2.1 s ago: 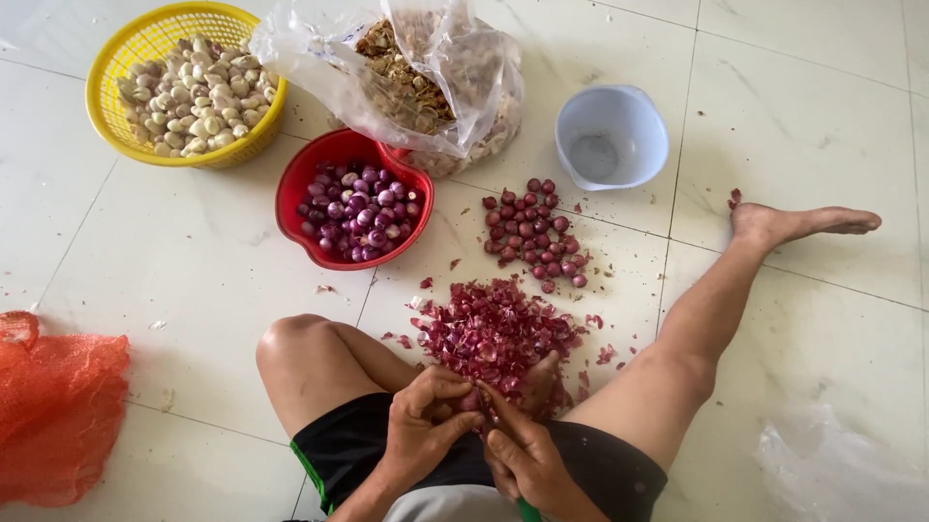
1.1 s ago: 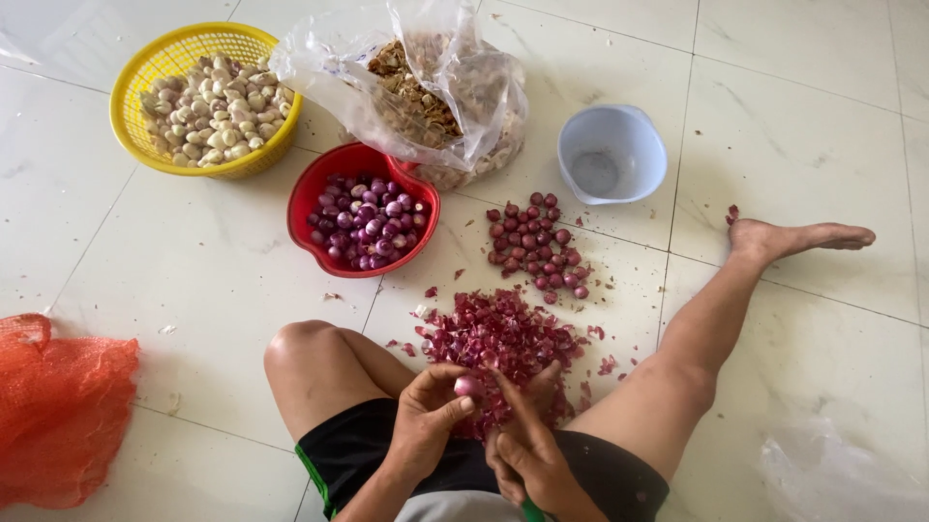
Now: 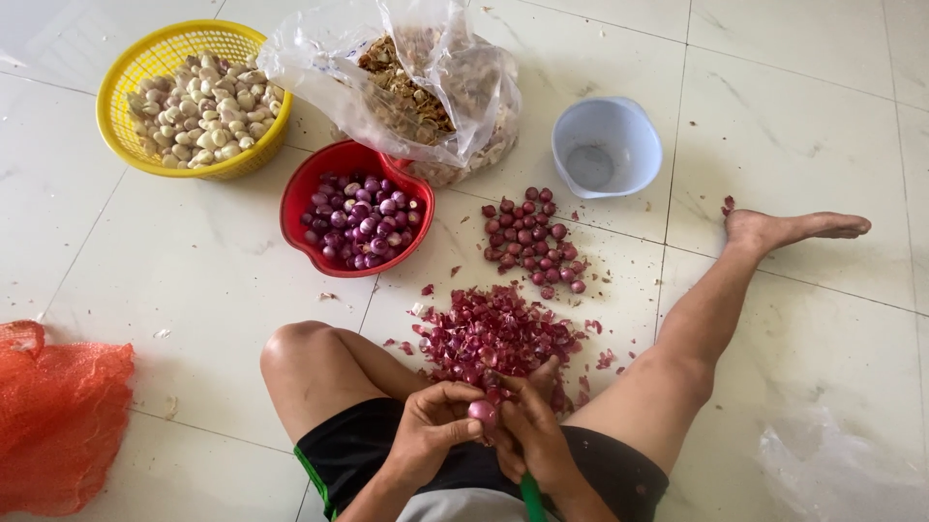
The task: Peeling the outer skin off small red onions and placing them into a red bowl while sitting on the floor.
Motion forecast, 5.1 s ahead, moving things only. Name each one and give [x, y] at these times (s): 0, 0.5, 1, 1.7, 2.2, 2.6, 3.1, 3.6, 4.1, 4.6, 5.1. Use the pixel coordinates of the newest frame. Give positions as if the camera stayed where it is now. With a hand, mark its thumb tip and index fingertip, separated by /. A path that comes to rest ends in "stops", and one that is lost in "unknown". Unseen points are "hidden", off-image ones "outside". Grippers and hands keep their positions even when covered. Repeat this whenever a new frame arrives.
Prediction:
small red onion: [482, 413] [474, 394] [475, 402] [471, 390] stops
left hand: [479, 429]/[480, 397] [472, 413]/[470, 371] [472, 419]/[468, 374] [471, 412]/[466, 371] [474, 415]/[470, 376] [475, 416]/[471, 376] [474, 415]/[467, 376] [474, 417]/[470, 383] [473, 412]/[468, 376] stops
right hand: [510, 401]/[491, 376] [501, 443]/[490, 376] [522, 416]/[488, 387] [500, 440]/[490, 379] [492, 443]/[485, 387] [507, 430]/[497, 376] [498, 440]/[488, 383] [502, 438]/[491, 384] [510, 432]/[497, 374] [504, 438]/[489, 379] [502, 442]/[487, 380]

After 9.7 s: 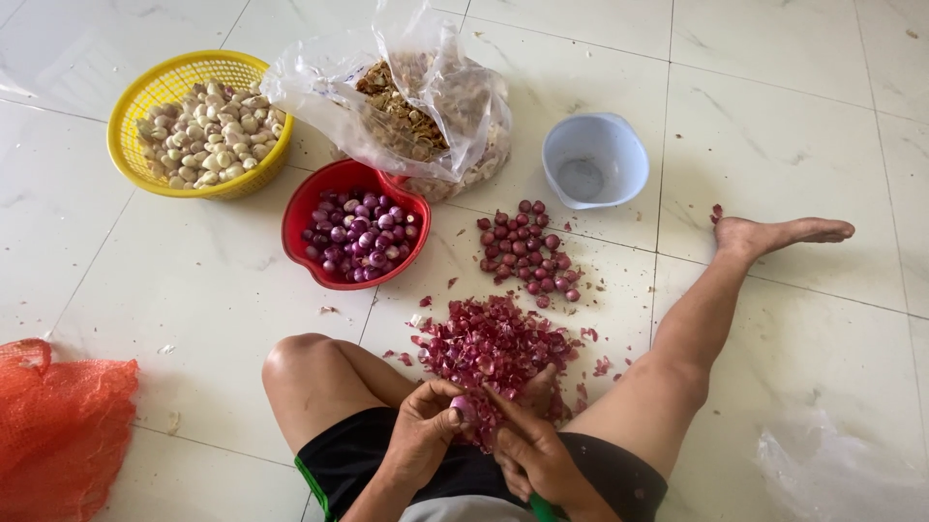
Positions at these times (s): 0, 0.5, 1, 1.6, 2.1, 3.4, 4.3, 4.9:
left hand: [458, 416]/[459, 396] [455, 412]/[458, 393] [460, 415]/[462, 392] [463, 418]/[465, 391] [467, 416]/[465, 386] [458, 406]/[462, 379] stops
right hand: [499, 433]/[487, 384] [502, 444]/[485, 393] [506, 436]/[496, 382] [494, 451]/[477, 394] [492, 453]/[482, 389] [510, 428]/[500, 379] [499, 446]/[486, 389] [497, 439]/[483, 384]

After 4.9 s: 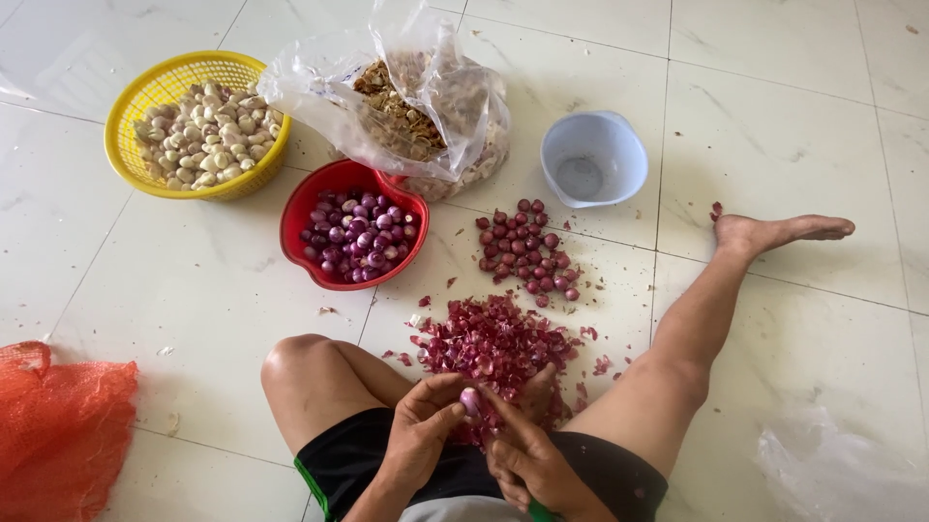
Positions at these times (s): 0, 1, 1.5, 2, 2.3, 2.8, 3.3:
green-handled knife: [508, 454] [518, 449] [521, 445] [510, 437] stops
small red onion: [470, 400] [466, 399] [458, 387] [322, 256] hidden hidden hidden
red apple-shaped bowl: [354, 225] [354, 225] [354, 225] [354, 225] [354, 225] [343, 236] [342, 239]
left hand: [462, 409]/[461, 377] [462, 412]/[452, 364] [449, 395]/[448, 365] [325, 270]/[312, 252] [336, 267]/[331, 240] [327, 262]/[333, 247] [328, 261]/[333, 244]
right hand: [495, 440]/[481, 385] [502, 421]/[489, 377] [514, 409]/[502, 371] [497, 404]/[497, 378] [496, 406]/[495, 382] [492, 410]/[491, 389] [492, 418]/[490, 395]

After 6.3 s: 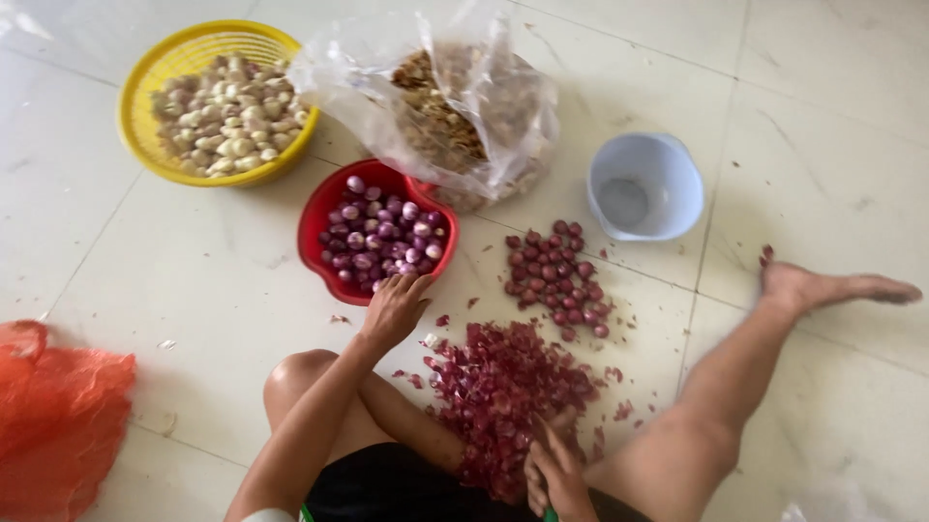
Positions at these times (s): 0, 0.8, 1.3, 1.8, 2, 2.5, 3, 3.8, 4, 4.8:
green-handled knife: [543, 479] [563, 472] [568, 467] outside outside hidden hidden outside outside outside
red apple-shaped bowl: [377, 232] [386, 264] stops
small red onion: hidden [518, 284] [514, 346] [500, 457] [494, 475] hidden hidden [478, 457] [492, 470] [494, 478]
left hand: [423, 287]/[427, 269] [508, 297]/[523, 281] [522, 361]/[525, 341] [504, 473]/[509, 451] [501, 488]/[499, 470] [492, 512]/[488, 502] [475, 452]/[482, 433] [472, 461]/[475, 440] [488, 482]/[489, 457] [493, 489]/[489, 467]
right hand: [537, 442]/[534, 415] [556, 442]/[553, 412] [561, 444]/[563, 399] [522, 506]/[519, 439] [523, 504]/[511, 449] [521, 467]/[500, 442] [537, 452]/[523, 418] [533, 499]/[520, 440] outside/[515, 458] outside/[505, 466]

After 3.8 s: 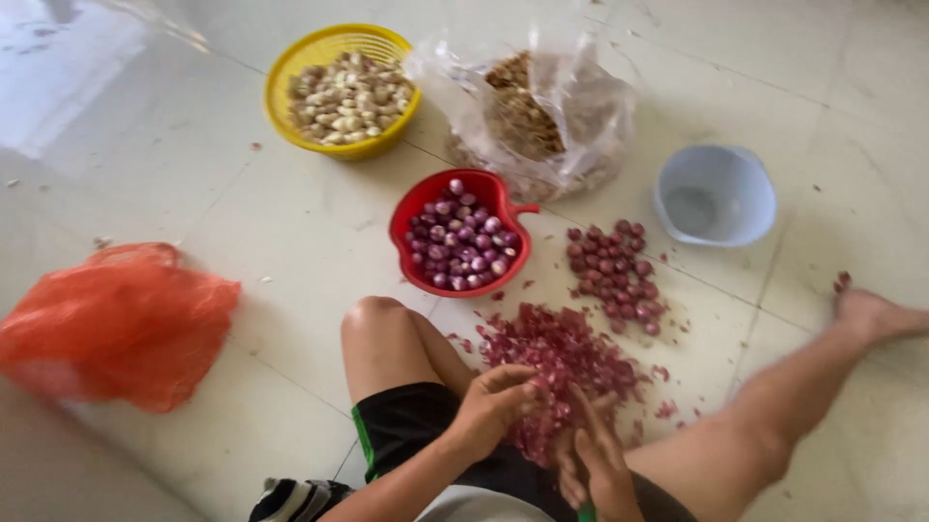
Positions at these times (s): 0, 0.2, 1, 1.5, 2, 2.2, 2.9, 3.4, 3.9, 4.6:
green-handled knife: [579, 467] [580, 468] [571, 473] [575, 479] [574, 477] [601, 473] [570, 466] [587, 472] stops
small red onion: [534, 389] [546, 400] [547, 407] [547, 410] [541, 411] [546, 408] [546, 404] stops
left hand: [528, 391]/[532, 375] [541, 409]/[544, 390] [546, 416]/[544, 398] [547, 425]/[546, 402] [537, 402]/[546, 396] [537, 407]/[546, 390] [545, 416]/[545, 389] [541, 413]/[545, 387] [540, 411]/[546, 386] [542, 406]/[547, 380]
right hand: [582, 431]/[574, 386] [564, 450]/[569, 392] [559, 448]/[559, 398] [570, 439]/[556, 406] [564, 445]/[548, 414] [601, 422]/[591, 387] [560, 447]/[561, 395] [579, 432]/[580, 387] [574, 441]/[564, 396] [579, 439]/[577, 394]

